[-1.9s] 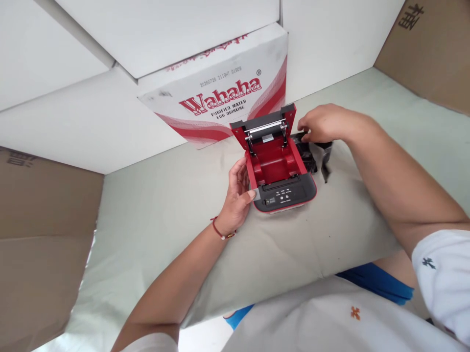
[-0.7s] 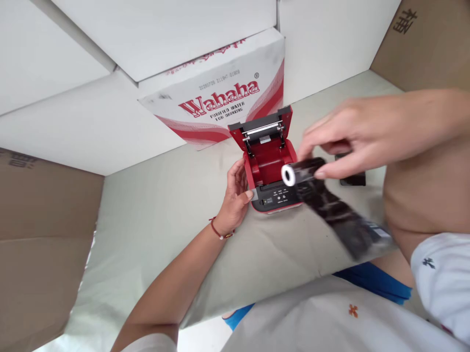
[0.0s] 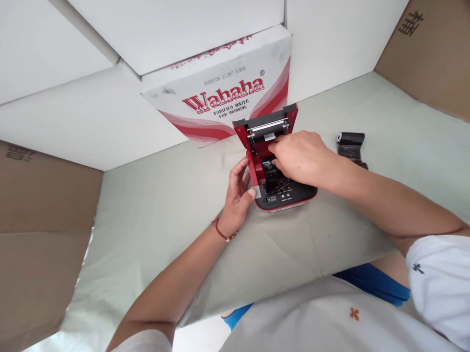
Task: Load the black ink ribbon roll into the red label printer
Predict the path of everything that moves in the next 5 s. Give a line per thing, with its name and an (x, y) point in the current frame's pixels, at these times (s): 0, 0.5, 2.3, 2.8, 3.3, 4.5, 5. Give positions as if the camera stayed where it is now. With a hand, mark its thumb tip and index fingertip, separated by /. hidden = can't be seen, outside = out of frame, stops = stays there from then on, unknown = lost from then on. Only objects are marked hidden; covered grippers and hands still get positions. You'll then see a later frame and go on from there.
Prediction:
black ink ribbon roll: (273, 167) (274, 165) (274, 165) (274, 165) (274, 165) (321, 134) (317, 157)
black ink ribbon roll: (350, 139) (350, 139) (350, 139) (350, 139) (350, 139) (350, 139) (325, 153)
left hand: (255, 191)/(247, 160) (261, 200)/(289, 193) (261, 193)/(271, 174) (261, 194)/(235, 144) (259, 193)/(244, 150) (258, 190)/(247, 152) (257, 191)/(247, 152)
right hand: (279, 158)/(277, 158) (287, 104)/(276, 109) unknown

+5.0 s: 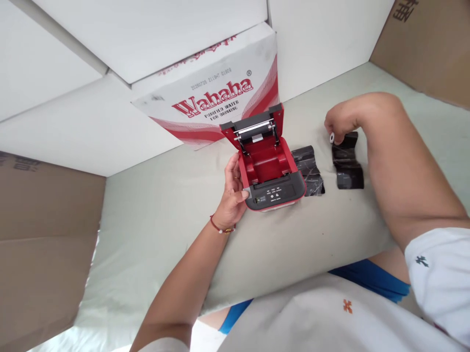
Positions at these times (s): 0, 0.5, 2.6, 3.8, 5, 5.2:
black ink ribbon roll: (311, 152) (278, 172) (265, 166) stops
left hand: (247, 193)/(238, 154) (247, 194)/(239, 154) (267, 206)/(279, 201) (250, 198)/(249, 178) (246, 191)/(224, 152) (247, 194)/(223, 150)

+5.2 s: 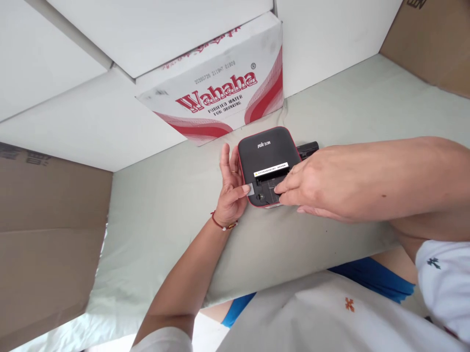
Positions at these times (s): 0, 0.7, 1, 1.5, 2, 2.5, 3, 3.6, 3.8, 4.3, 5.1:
black ink ribbon roll: (308, 150) (308, 150) (308, 150) (308, 150) (308, 150) (305, 155) (277, 172) (264, 161) (267, 163) stops
black ink ribbon roll: (268, 162) (268, 162) (267, 162) (267, 163) (334, 121) (333, 135) stops
left hand: (250, 190)/(226, 145) (250, 190)/(234, 149) (250, 189)/(240, 150) (249, 190)/(242, 150) (249, 189)/(241, 150) (249, 190)/(242, 151) (250, 189)/(242, 150) (252, 197)/(245, 168) (270, 206)/(275, 187) (285, 200)/(291, 187) (282, 200)/(294, 190)

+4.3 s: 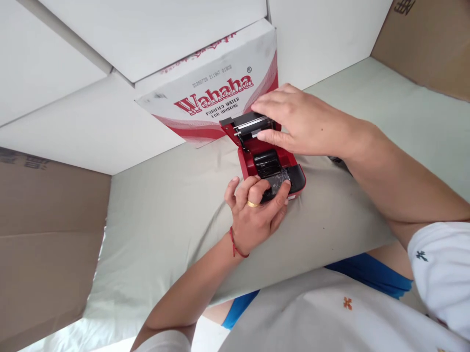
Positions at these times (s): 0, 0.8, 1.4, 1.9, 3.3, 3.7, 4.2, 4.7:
black ink ribbon roll: (266, 159) (266, 159) (266, 159) (266, 159) (306, 126) (296, 144) (296, 144) hidden
black ink ribbon roll: (336, 159) (336, 159) (336, 159) (336, 159) (336, 159) (325, 137) (313, 141) (306, 151)
left hand: (282, 198)/(288, 185) (279, 199)/(290, 187) (248, 189)/(226, 146) (251, 190)/(228, 148) (249, 189)/(239, 151) stops
right hand: (258, 126)/(245, 114) (287, 166)/(298, 172) unknown

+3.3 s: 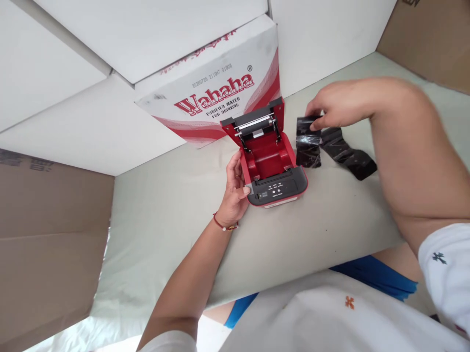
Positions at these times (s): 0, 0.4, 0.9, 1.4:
black ink ribbon roll: (308, 125) (298, 144) (298, 144) hidden
black ink ribbon roll: (331, 136) (329, 137) (316, 142) (308, 155)
right hand: (305, 118)/(317, 122) (322, 132)/(323, 132) (316, 144)/(309, 137) (298, 146)/(297, 141)

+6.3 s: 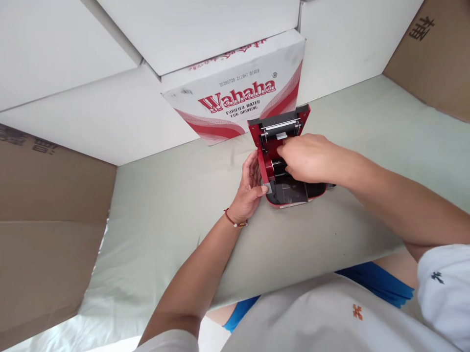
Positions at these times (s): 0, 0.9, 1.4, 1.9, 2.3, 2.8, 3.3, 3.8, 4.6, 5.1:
black ink ribbon roll: hidden (313, 151) (316, 149) (317, 158) (287, 153) (283, 157) (278, 163) hidden hidden hidden
left hand: (266, 189)/(257, 150) (266, 189)/(256, 151) (266, 188)/(256, 150) (269, 191)/(255, 149) (275, 185)/(255, 147) (277, 183)/(259, 147) (274, 184)/(260, 145) (272, 185)/(259, 157) (286, 190)/(297, 195) (287, 207)/(297, 206)

